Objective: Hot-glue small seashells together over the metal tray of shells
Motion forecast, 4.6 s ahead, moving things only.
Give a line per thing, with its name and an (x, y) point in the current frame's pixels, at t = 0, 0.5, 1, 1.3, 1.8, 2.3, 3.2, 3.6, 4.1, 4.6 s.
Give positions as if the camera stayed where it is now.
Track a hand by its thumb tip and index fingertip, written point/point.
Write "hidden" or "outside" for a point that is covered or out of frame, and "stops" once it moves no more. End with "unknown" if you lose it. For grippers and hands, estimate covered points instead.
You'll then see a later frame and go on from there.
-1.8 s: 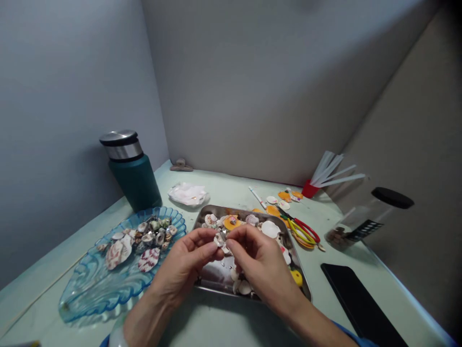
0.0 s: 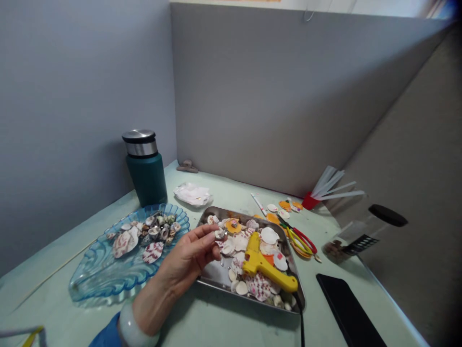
yellow hot glue gun: (258, 260) (256, 260) (283, 226) (283, 251) (274, 256) stops

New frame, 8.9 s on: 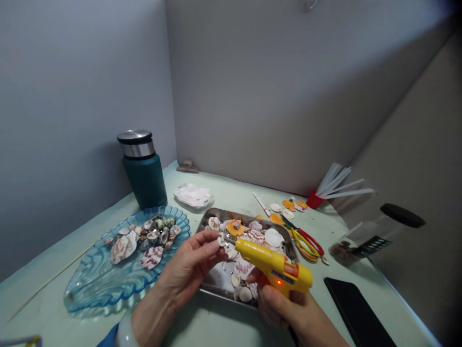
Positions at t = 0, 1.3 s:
yellow hot glue gun: (277, 266) (296, 301)
right hand: (264, 284)/(249, 282) outside/(353, 346)

